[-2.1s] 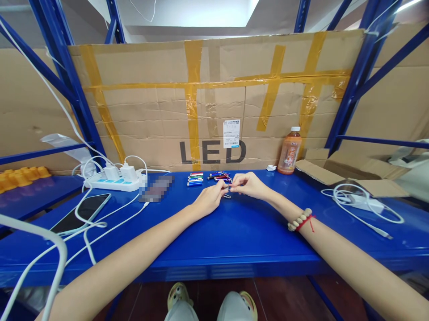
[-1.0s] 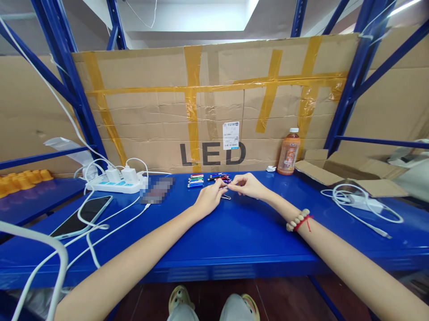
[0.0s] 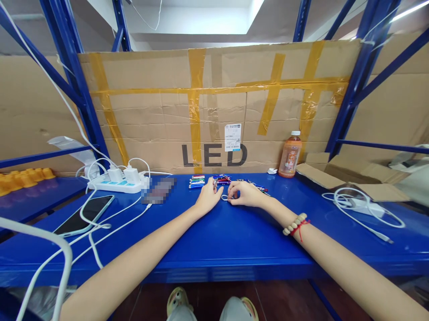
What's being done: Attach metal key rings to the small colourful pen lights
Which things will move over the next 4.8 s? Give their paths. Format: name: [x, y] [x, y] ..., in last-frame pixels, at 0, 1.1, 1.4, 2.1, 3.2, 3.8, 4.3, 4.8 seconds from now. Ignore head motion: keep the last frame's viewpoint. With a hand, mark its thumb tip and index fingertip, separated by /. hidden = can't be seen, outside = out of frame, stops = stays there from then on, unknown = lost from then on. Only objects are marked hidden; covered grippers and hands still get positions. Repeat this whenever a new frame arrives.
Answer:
silver pen light: [216, 186] [219, 188] [219, 188] [224, 181] [226, 188] stops
metal key ring clip: [226, 198] [224, 192] [224, 190] [226, 179] [234, 189] stops
left hand: [223, 188]/[216, 188] [222, 187]/[220, 189] [223, 185]/[220, 188] [226, 186]/[224, 191] [224, 195]/[223, 191] stops
right hand: [230, 201]/[229, 202] [225, 195]/[223, 195] [224, 192]/[223, 196] [228, 180]/[224, 181] [233, 188]/[230, 180] [146, 195]/[138, 192] [120, 208]/[97, 208] [189, 172]/[183, 164]

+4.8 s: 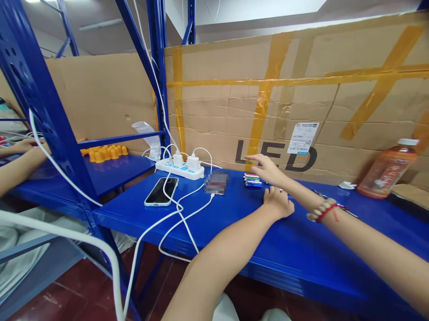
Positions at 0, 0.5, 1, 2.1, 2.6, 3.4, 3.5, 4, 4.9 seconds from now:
left hand: [290, 201]/[284, 193] [291, 201]/[285, 194] [287, 195]/[282, 190] [257, 187]/[256, 179] [265, 191]/[263, 183] [268, 197]/[266, 183] [268, 196]/[266, 183] [266, 193]/[264, 185] [279, 184]/[269, 182]
right hand: [253, 168]/[244, 159] [287, 190]/[281, 186] [320, 185]/[306, 175] [303, 190]/[297, 187] [299, 189]/[293, 187] [292, 191]/[291, 189] [291, 191]/[290, 190] [290, 190]/[289, 189] [287, 188]/[281, 189]

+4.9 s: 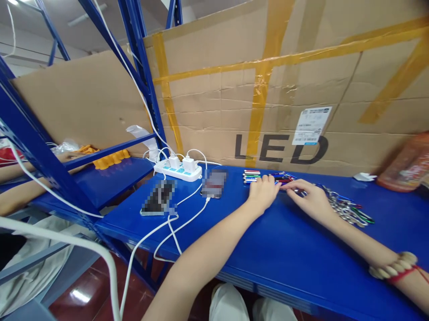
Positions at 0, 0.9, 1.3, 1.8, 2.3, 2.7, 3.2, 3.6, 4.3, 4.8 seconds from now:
left hand: [283, 185]/[273, 181] [267, 189]/[259, 184] [270, 191]/[264, 188] [291, 191]/[288, 187] [291, 197]/[294, 188] [290, 198]/[291, 194] [290, 199]/[290, 196] [290, 199]/[290, 195] [296, 201]/[297, 189] [296, 200]/[294, 189]
right hand: [291, 190]/[286, 190] [292, 194]/[283, 193] [291, 195]/[282, 193] [342, 192]/[334, 189] [336, 201]/[327, 193] [332, 200]/[331, 196] [328, 199]/[326, 194] [328, 200]/[323, 193] [318, 198]/[318, 192] [309, 186]/[309, 184]

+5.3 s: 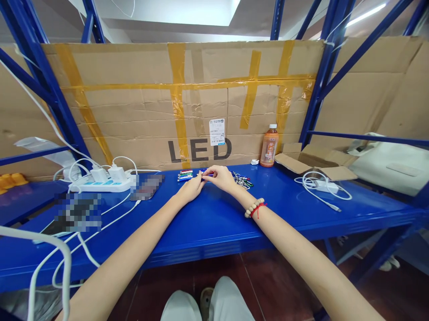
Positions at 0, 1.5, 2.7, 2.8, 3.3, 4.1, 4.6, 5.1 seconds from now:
right hand: [204, 176]/[204, 175] [217, 196]/[218, 190] [211, 167]/[211, 167] [210, 169]/[209, 169] [207, 177]/[208, 177] [227, 176]/[227, 172] [225, 178]/[224, 177] [228, 177]/[227, 179]

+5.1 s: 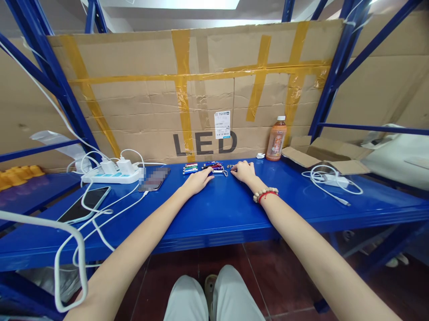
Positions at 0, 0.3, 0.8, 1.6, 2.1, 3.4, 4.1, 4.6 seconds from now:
right hand: [233, 171]/[232, 173] [232, 171]/[233, 172] [231, 167]/[232, 168] [211, 169]/[212, 169] [211, 170]/[213, 169] [232, 170]/[231, 166] stops

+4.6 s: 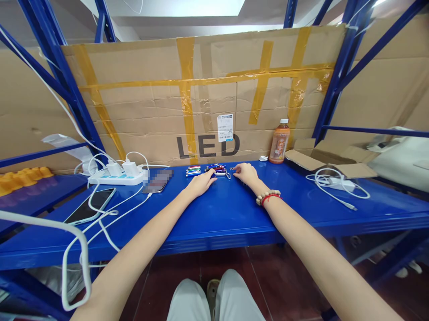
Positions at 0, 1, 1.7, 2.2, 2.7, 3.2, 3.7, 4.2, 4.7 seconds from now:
right hand: [235, 174]/[233, 170] [222, 166]/[222, 162] [215, 174]/[214, 168] [240, 170]/[238, 166] [236, 171]/[233, 169] [237, 175]/[241, 173] [240, 171]/[238, 168] [218, 169]/[217, 166] [218, 170]/[216, 169]

